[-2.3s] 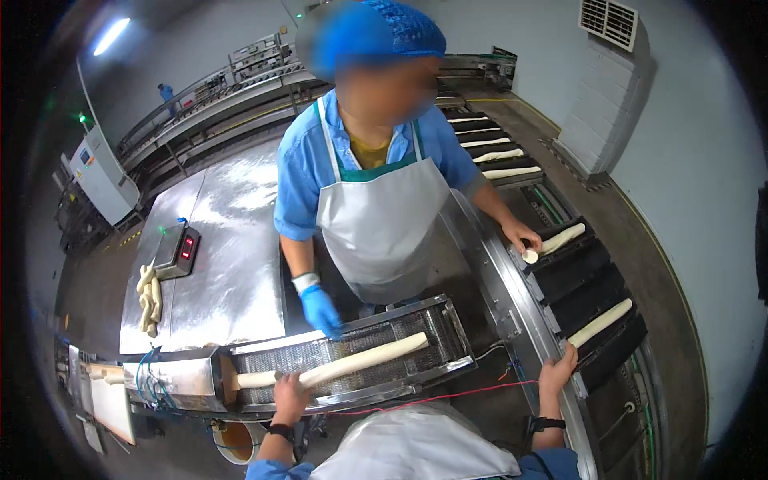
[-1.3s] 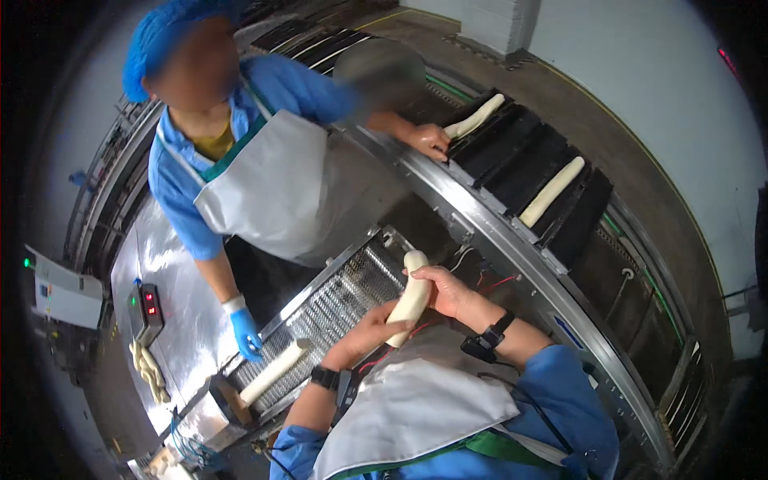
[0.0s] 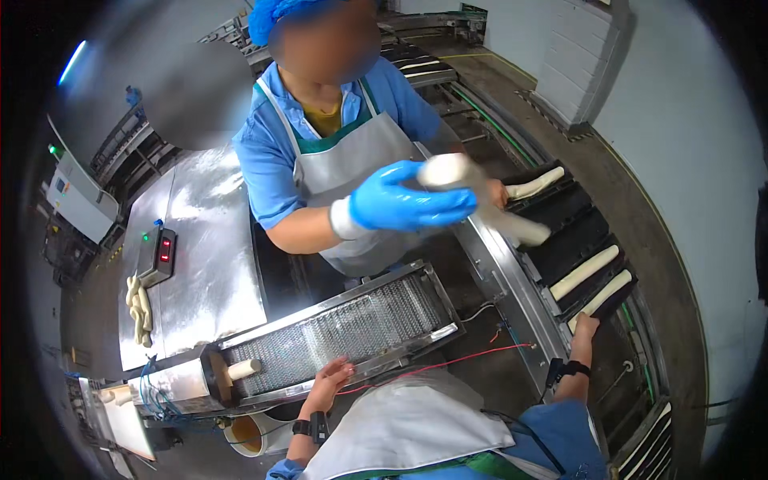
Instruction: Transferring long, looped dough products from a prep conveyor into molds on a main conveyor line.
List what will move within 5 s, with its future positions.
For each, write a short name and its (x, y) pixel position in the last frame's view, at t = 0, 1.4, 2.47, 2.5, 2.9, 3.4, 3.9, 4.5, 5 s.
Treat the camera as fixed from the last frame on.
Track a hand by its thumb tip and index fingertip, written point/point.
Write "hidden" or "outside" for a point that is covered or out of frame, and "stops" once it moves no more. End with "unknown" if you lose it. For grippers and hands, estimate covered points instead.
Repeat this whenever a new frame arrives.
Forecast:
long dough log: hidden hidden (254, 364) (259, 363) (264, 361) (284, 360) (298, 357) (330, 338) (373, 310)
left hand: (349, 369)/(348, 359) (276, 385)/(268, 376) (263, 372)/(253, 358) (267, 372)/(257, 357) (301, 366)/(294, 346) (303, 368)/(294, 352) (313, 368)/(305, 350) (304, 360)/(296, 348) (375, 331)/(376, 326)
right hand: (583, 312)/(588, 316) (501, 361)/(500, 353) (501, 353)/(500, 348) (505, 353)/(503, 347) (507, 349)/(505, 342) (504, 351)/(502, 343) (493, 343)/(490, 337) (497, 347)/(494, 341) (431, 328)/(427, 329)

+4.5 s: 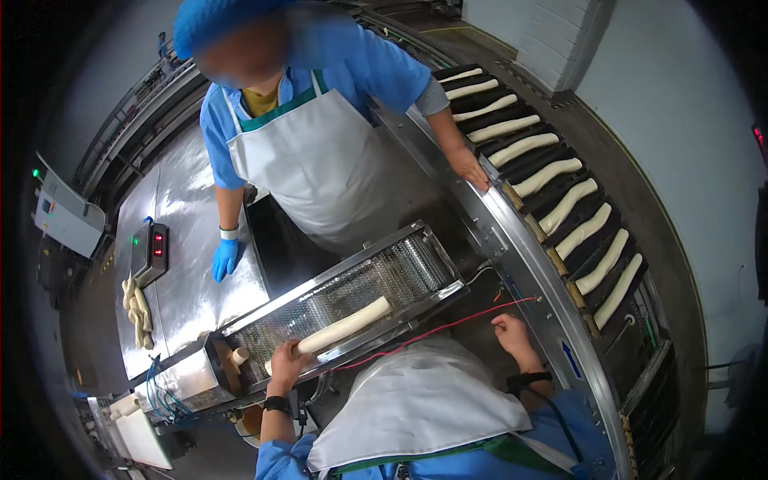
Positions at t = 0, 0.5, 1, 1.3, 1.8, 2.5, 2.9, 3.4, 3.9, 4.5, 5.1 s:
long dough log: (332, 332) (375, 304) (464, 301) (600, 297) (618, 298) (618, 298) (549, 188) stops
long dough log: hidden hidden hidden hidden hidden (244, 385) (244, 385) (261, 380) (273, 387) (319, 345) (608, 277)
left hand: (309, 357)/(299, 345) (379, 323)/(379, 317) (386, 319)/(397, 298) (358, 305)/(365, 286) (358, 312)/(356, 296) (351, 381)/(348, 369) (311, 378)/(302, 368) (281, 366)/(279, 365) (296, 383)/(287, 374) (315, 365)/(309, 365) (481, 354)/(494, 319)
right hand: (499, 326)/(496, 320) (433, 313)/(430, 314) (486, 266)/(480, 266) (609, 282)/(604, 267) (600, 318)/(607, 319) (574, 320)/(587, 309) (528, 349)/(538, 329) (505, 370)/(504, 362) (492, 368)/(494, 357) (470, 333)/(470, 325) (597, 264)/(598, 235)

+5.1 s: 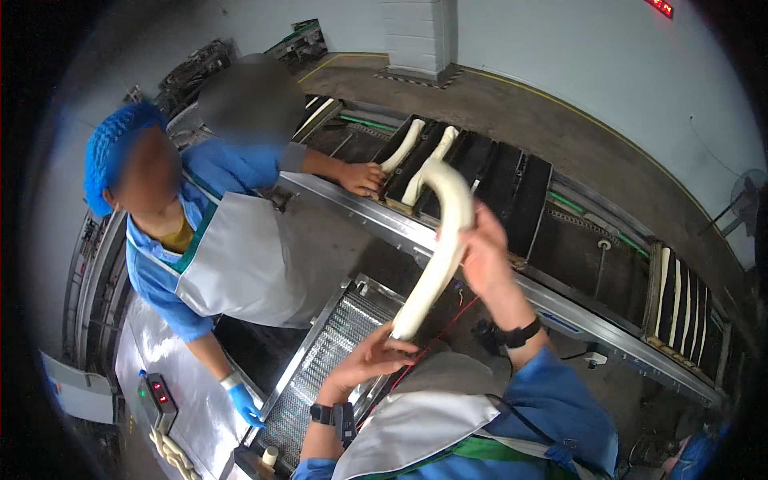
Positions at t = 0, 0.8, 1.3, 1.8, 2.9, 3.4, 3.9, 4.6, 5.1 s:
long dough log: (449, 246) (531, 205) (527, 213) (517, 255) (518, 240) stops
long dough log: hidden hidden hidden hidden (269, 459) (276, 468) (335, 330) (486, 214) (439, 185)
left hand: (400, 368)/(404, 331) (350, 394)/(344, 383) (339, 403)/(337, 392) (322, 443)/(316, 436) (282, 464)/(269, 459) (314, 434)/(306, 427) (367, 385)/(359, 369) (348, 428)/(340, 421) (340, 436)/(331, 431)
right hand: (462, 232)/(457, 202) (518, 224)/(517, 209) (512, 242)/(512, 220) (492, 292)/(499, 268) (428, 363)/(422, 350) (422, 364)/(419, 354) (356, 321)/(353, 282) (462, 237)/(462, 230) (457, 155)/(460, 153)

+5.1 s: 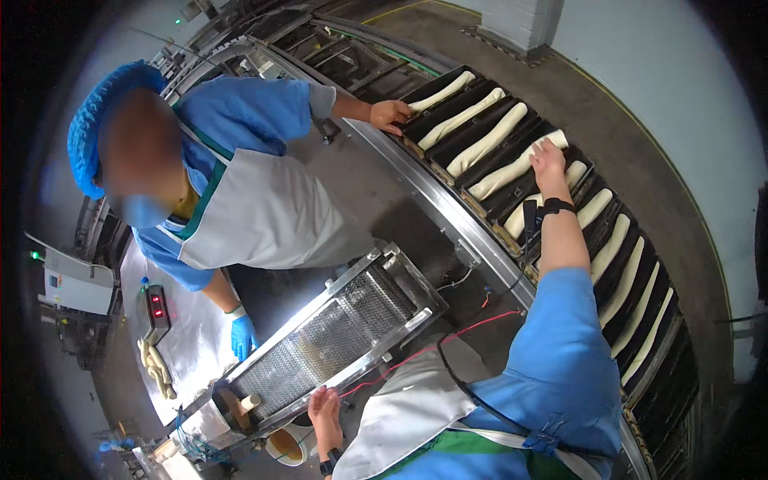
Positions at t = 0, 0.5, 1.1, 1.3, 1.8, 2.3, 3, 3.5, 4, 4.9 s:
long dough log: (517, 167) (402, 122) (402, 122) (402, 122) (402, 122) (402, 122) (402, 122) (402, 122) (402, 122) hidden
long dough log: hidden hidden hidden hidden hidden (252, 396) (259, 383) (273, 394) (287, 384) (345, 336)
left hand: (333, 396)/(325, 388) (337, 373)/(331, 366) (321, 367)/(317, 361) (312, 372)/(307, 367) (302, 388)/(277, 387) (275, 398)/(255, 402) (274, 384)/(255, 374) (311, 388)/(296, 374) (285, 399)/(272, 389) (355, 366)/(365, 337)
right hand: (543, 141)/(544, 139) (455, 217)/(440, 210) (495, 323)/(495, 315) (507, 339)/(507, 335) (499, 346)/(499, 342) (505, 353)/(504, 347) (501, 353)/(502, 349) (509, 359)/(505, 359) (501, 346)/(501, 340) (370, 288)/(361, 283)

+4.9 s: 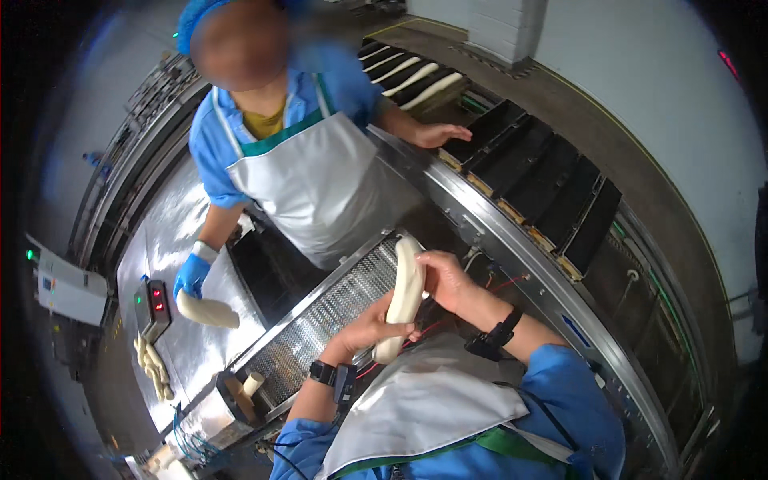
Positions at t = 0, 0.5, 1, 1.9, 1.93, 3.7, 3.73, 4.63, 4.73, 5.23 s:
long dough log: (406, 298) (474, 245) (547, 179) (546, 179) (554, 182) (530, 171) stops
long dough log: (252, 384) (252, 384) (252, 384) (252, 384) (252, 384) (436, 295) (444, 282) (560, 183) (568, 194) (575, 211)
left hand: (416, 329)/(418, 303) (486, 265)/(485, 247) (443, 274)/(452, 249) (392, 375)/(384, 360) (395, 375)/(388, 361) (439, 317)/(443, 299) (439, 313)/(444, 294) (376, 343)/(371, 332) (375, 350)/(370, 338) (344, 378)/(333, 368)
right hand: (421, 255)/(410, 254) (496, 219)/(489, 221) (547, 181)/(548, 136) (517, 188)/(513, 193) (526, 190)/(522, 196) (452, 262)/(436, 265) (454, 251)/(441, 252) (546, 188)/(547, 188) (546, 200)/(557, 192) (533, 246)/(543, 237)

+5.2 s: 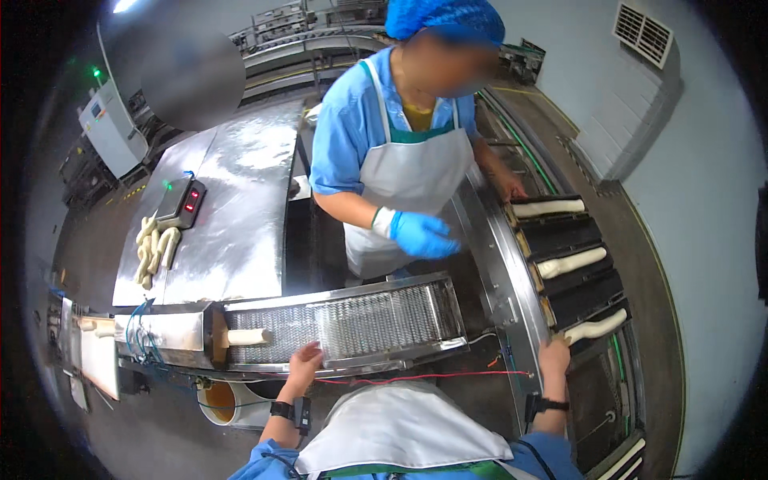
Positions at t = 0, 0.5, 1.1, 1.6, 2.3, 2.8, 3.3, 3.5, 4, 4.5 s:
long dough log: (247, 337) (257, 337) (381, 330) (611, 263) (607, 299) (608, 299) (584, 304) stops
left hand: (321, 357)/(317, 343) (287, 343)/(276, 331) (434, 329)/(430, 315) (449, 338)/(461, 313) (372, 361)/(373, 343) (357, 365)/(356, 352) (314, 366)/(289, 352) (311, 365)/(285, 352) (315, 366)/(289, 352) (270, 352)/(244, 339)
right hand: (547, 338)/(559, 335) (495, 369)/(502, 358) (427, 340)/(423, 339) (598, 272)/(613, 265) (576, 305)/(586, 306) (563, 305)/(579, 301) (512, 360)/(529, 345) (511, 378)/(521, 363) (510, 394)/(511, 387) (511, 398)/(510, 399)

